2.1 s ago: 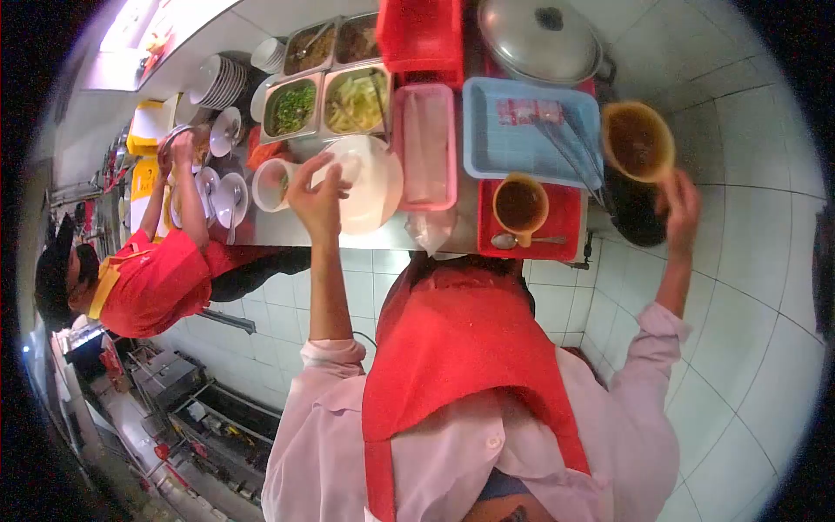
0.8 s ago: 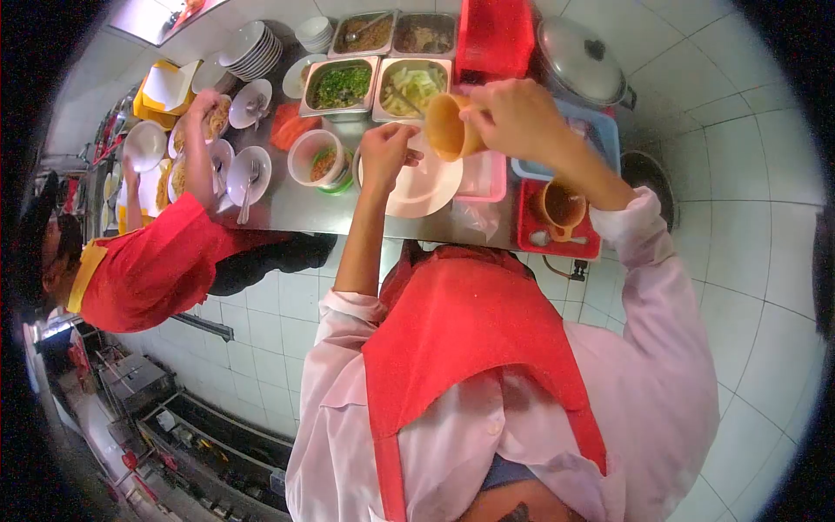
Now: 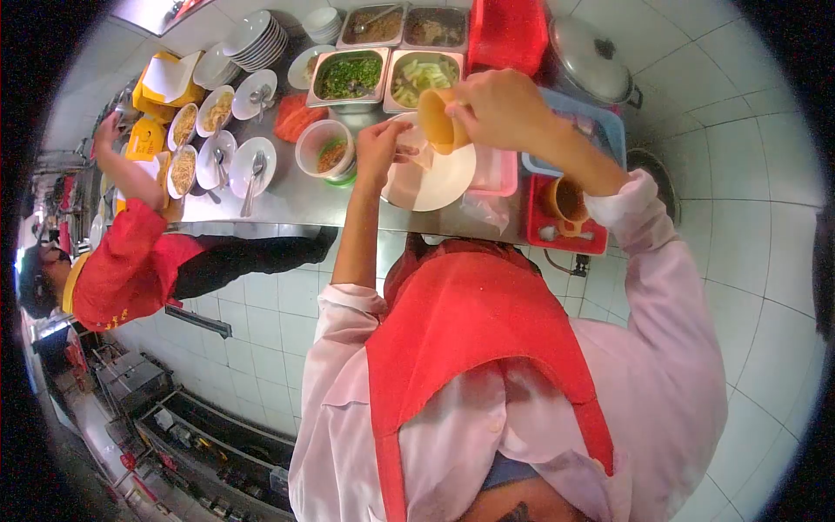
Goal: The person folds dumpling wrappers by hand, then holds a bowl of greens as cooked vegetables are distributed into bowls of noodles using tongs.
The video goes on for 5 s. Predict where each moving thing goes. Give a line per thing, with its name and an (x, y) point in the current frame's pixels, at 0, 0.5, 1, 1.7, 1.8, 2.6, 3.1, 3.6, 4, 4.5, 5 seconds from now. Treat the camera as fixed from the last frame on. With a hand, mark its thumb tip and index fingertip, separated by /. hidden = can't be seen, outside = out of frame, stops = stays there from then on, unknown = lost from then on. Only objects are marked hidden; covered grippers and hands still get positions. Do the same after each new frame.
orange plastic mug: (441, 120) (428, 120) (422, 118) (408, 113) (407, 112) (640, 209) (605, 212) (608, 219) stops
small clear plastic bag: (416, 153) (413, 151) (410, 149) (413, 148) (413, 148) (415, 148) (413, 148) (412, 149) (424, 155) (431, 155) (433, 154)
left hand: (400, 119)/(410, 120) (400, 119)/(406, 119) (395, 122)/(398, 124) (394, 118)/(398, 119) (394, 117)/(397, 120) (392, 123)/(384, 124) (388, 129)/(389, 125) (400, 124)/(400, 114) (431, 142)/(429, 128) stops
right hand: (454, 105)/(466, 99) (440, 109)/(451, 100) (433, 108)/(448, 100) (415, 112)/(430, 104) (411, 114)/(428, 106) (652, 232)/(641, 233) (594, 216)/(602, 215) (413, 133)/(415, 125) (416, 127)/(418, 119) (431, 117)/(432, 109) (446, 117)/(455, 119)

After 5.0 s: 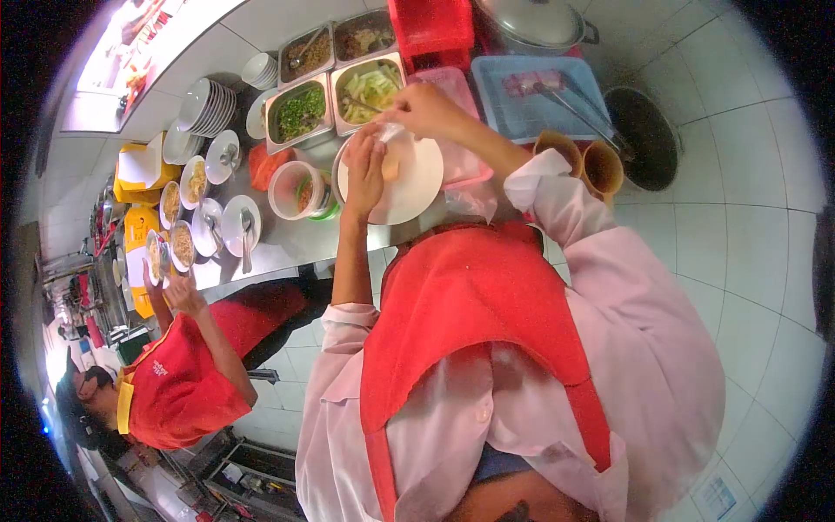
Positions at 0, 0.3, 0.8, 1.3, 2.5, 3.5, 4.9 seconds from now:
small clear plastic bag: (391, 157) (381, 168) (375, 155) (365, 165) (373, 155) (377, 156) (365, 157)
left hand: (381, 140)/(383, 127) (381, 145)/(383, 131) (370, 159)/(369, 132) (384, 159)/(373, 150) (383, 154)/(376, 152) (380, 149)/(376, 143) (372, 144)/(366, 142)
right hand: (390, 116)/(401, 115) (378, 149)/(370, 138) (389, 163)/(401, 167) (376, 154)/(375, 151) (385, 146)/(388, 140) (379, 145)/(378, 140) (371, 141)/(369, 136)

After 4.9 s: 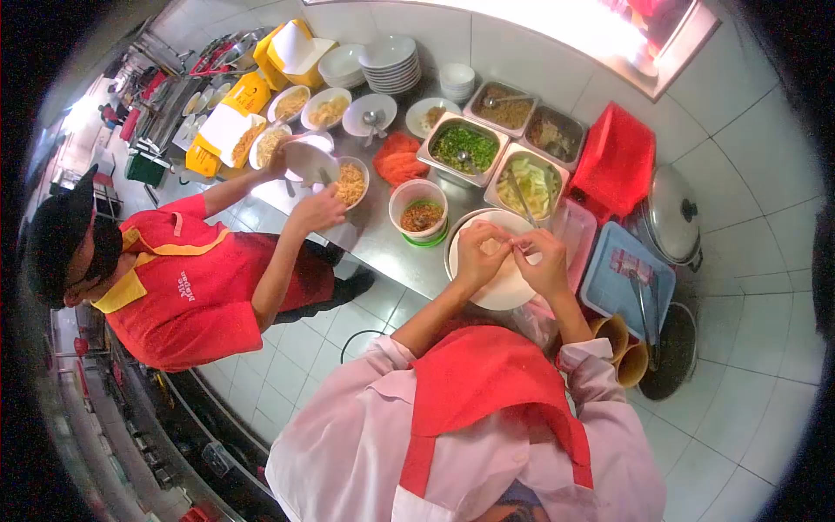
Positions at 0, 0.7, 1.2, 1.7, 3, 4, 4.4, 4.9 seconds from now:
small clear plastic bag: (498, 248) (500, 250) (510, 260) (514, 254) (505, 254) (510, 264) (515, 264) (512, 274)
left hand: (510, 242)/(508, 236) (511, 241)/(509, 235) (514, 249)/(526, 235) (515, 249)/(509, 248) (512, 258)/(511, 250) (518, 252)/(517, 246) (522, 248)/(524, 243) (520, 256)/(519, 251)
right hand: (515, 242)/(517, 238) (513, 243)/(518, 239) (517, 236)/(516, 233) (524, 249)/(524, 247) (520, 255)/(520, 251) (526, 248)/(526, 244) (532, 253)/(533, 248) (526, 259)/(531, 260)

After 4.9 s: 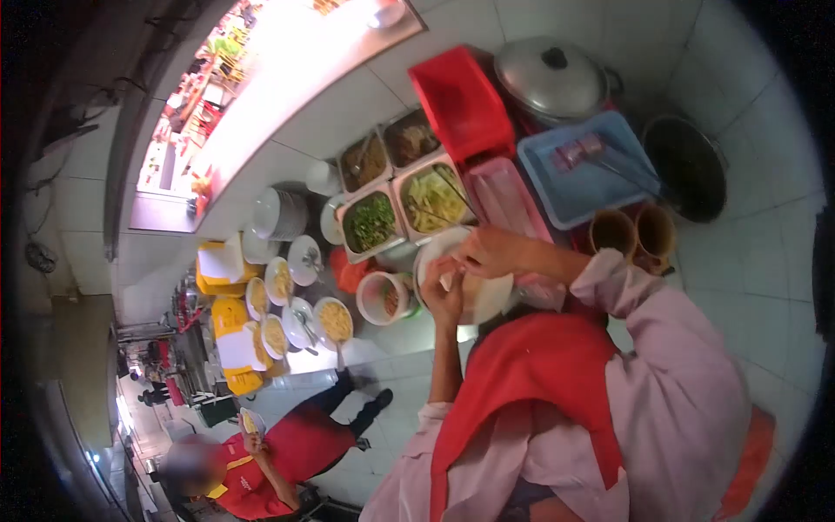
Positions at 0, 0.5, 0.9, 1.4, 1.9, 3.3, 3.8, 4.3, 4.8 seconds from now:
small clear plastic bag: (471, 283) (468, 275) (477, 267) (529, 225) (558, 190) stops
red-printed pack of plastic bags: (578, 153) (578, 153) (578, 153) (578, 153) (570, 154) (582, 189) (589, 197) (602, 182) (601, 172)
left hand: (463, 265)/(457, 263) (470, 267)/(461, 262) (478, 265)/(474, 260) (492, 268)/(451, 234) (523, 265)/(487, 231) (608, 192)/(601, 161) (614, 195)/(606, 155) (618, 199)/(595, 142) (621, 192)/(595, 139)
right hand: (468, 263)/(473, 259) (466, 263)/(471, 258) (478, 252)/(480, 248) (517, 203)/(521, 203) (574, 154)/(586, 153) (617, 186)/(611, 182) (621, 192)/(618, 180) (613, 194)/(608, 185) (612, 178)/(609, 173)

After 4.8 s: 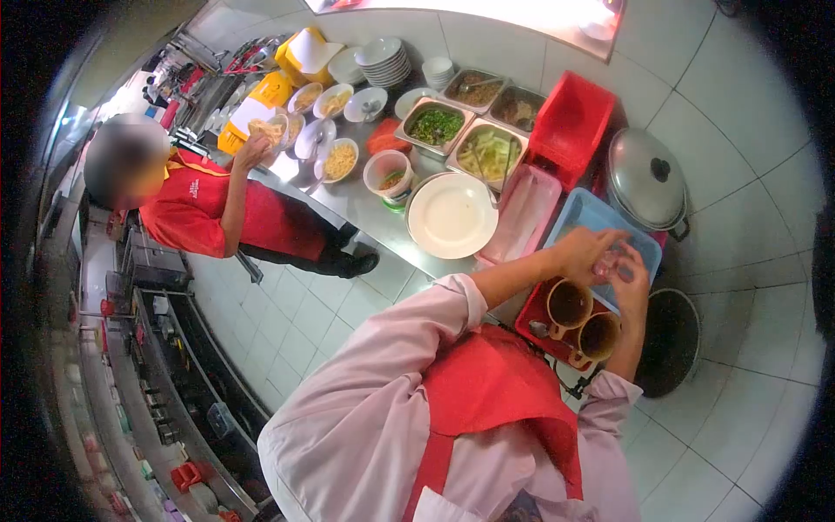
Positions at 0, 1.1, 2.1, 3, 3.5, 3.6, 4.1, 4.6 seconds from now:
small clear plastic bag: hidden hidden (612, 288) (471, 220) (447, 218) (444, 221) (458, 234) (463, 220)
red-printed pack of plastic bags: (607, 264) (630, 260) (602, 233) stops
left hand: (605, 277)/(625, 228) (636, 265)/(635, 255) (622, 277)/(626, 262) (463, 206)/(464, 209) (440, 203)/(442, 213) (441, 205)/(443, 213) (453, 219)/(456, 208) (466, 207)/(473, 199)
right hand: (609, 262)/(611, 258) (636, 261)/(634, 259) (637, 258)/(642, 281) (482, 222)/(489, 221) (445, 227)/(456, 191) (440, 230)/(459, 191) (472, 229)/(505, 220) (589, 357)/(595, 359)

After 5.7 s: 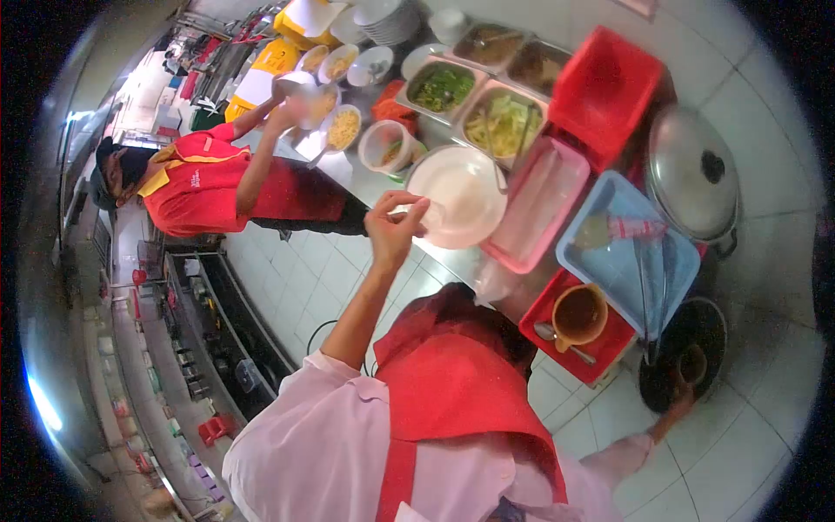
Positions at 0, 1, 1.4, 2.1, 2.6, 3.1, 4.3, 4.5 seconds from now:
orange plastic mug: (691, 364) (480, 200) (465, 197) (466, 193) (468, 184) (459, 186) (440, 172) (439, 173)
small clear plastic bag: (444, 209) (424, 189) (427, 198) (447, 195) (444, 198) (439, 202) (435, 194) (435, 195)
left hand: (424, 200)/(419, 197) (422, 171)/(423, 173) (432, 171)/(438, 176) (452, 167)/(460, 174) (449, 163)/(460, 168) (447, 164)/(455, 167) (441, 150)/(456, 156) (441, 153)/(454, 158)
right hand: (689, 382)/(686, 377) (489, 210)/(499, 221) (472, 206)/(492, 210) (461, 187)/(484, 189) (465, 179)/(488, 175) (454, 182)/(475, 170) (429, 176)/(450, 174) (425, 181)/(444, 179)

